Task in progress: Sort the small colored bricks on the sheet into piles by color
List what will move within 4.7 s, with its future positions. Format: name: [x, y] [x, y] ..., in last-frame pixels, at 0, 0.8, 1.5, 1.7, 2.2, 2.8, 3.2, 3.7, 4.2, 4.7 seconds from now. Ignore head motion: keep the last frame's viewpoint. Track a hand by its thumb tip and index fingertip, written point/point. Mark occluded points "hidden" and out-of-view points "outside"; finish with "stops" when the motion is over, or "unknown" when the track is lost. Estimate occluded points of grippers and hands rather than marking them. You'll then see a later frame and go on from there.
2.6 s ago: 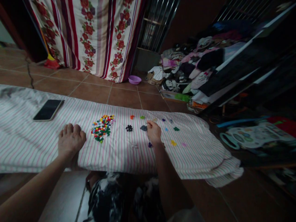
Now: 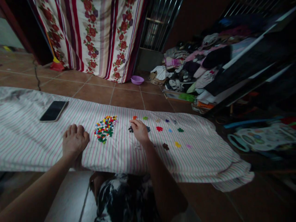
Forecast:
small dark gray brick: [130, 122] [147, 124] [149, 126] [149, 126] [149, 127] hidden hidden hidden hidden hidden
right hand: [133, 124]/[129, 122] [149, 125]/[145, 122] [151, 128]/[147, 125] [152, 128]/[147, 124] [153, 129]/[148, 125] [152, 129]/[147, 126] [144, 123]/[140, 121] [107, 134]/[103, 134] [102, 137]/[99, 136] [107, 132]/[105, 130]

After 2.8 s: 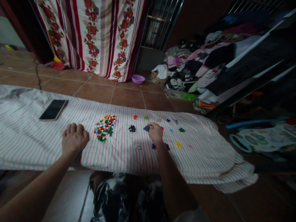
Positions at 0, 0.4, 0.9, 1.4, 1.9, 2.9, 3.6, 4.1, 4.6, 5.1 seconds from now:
small dark gray brick: hidden hidden hidden hidden [105, 130] [154, 128] [151, 128] [151, 128] hidden hidden
right hand: [153, 128]/[147, 125] [145, 123]/[141, 121] [107, 133]/[103, 133] [101, 136]/[98, 136] [107, 131]/[105, 130] [155, 128]/[154, 127] [154, 129]/[149, 127] [153, 129]/[149, 126] [146, 123]/[142, 122] [123, 126]/[118, 125]

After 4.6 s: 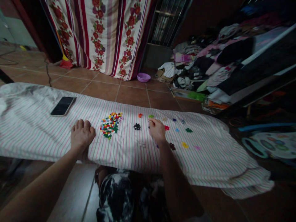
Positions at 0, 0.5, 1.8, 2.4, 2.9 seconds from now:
right hand: [152, 122]/[147, 120] [128, 124]/[123, 122] [117, 125]/[115, 126] [113, 125]/[113, 127] [115, 123]/[113, 122]

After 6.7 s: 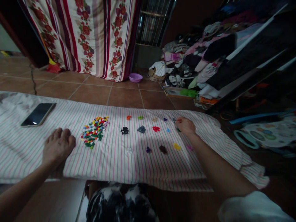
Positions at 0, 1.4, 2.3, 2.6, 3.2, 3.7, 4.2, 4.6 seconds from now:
small dark gray brick: hidden hidden [103, 128] [102, 127] [124, 121] [142, 127] stops
right hand: [178, 123]/[176, 121] [105, 129]/[102, 128] [105, 129]/[102, 129] [104, 128]/[101, 128] [126, 124]/[123, 122] [145, 129]/[142, 127] [145, 131]/[141, 128] [146, 131]/[143, 129]

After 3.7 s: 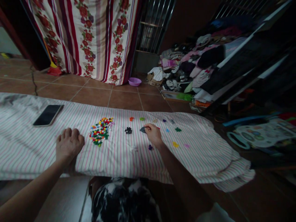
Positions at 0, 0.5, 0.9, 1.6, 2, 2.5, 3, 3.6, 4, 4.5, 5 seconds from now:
small dark gray brick: hidden hidden hidden hidden hidden [106, 130] [104, 129] [113, 129] [139, 126] [146, 128] [146, 127]
right hand: [147, 129]/[144, 127] [147, 131]/[144, 129] [148, 131]/[145, 130] [128, 135]/[123, 135] [112, 134]/[108, 133] [108, 130]/[108, 132] [105, 130]/[106, 131] [114, 130]/[114, 129] [140, 125]/[139, 124] [148, 130]/[145, 128] [149, 130]/[145, 128]

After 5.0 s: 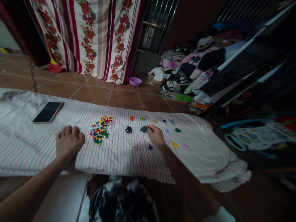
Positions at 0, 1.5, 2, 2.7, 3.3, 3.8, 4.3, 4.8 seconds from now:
small dark gray brick: hidden hidden hidden hidden [108, 122] [111, 118] [142, 120] [144, 126]
right hand: [150, 130]/[145, 127] [113, 124]/[109, 124] [109, 122]/[108, 122] [110, 122]/[107, 124] [110, 122]/[108, 122] [110, 119]/[110, 120] [144, 122]/[142, 120] [148, 127]/[143, 126]

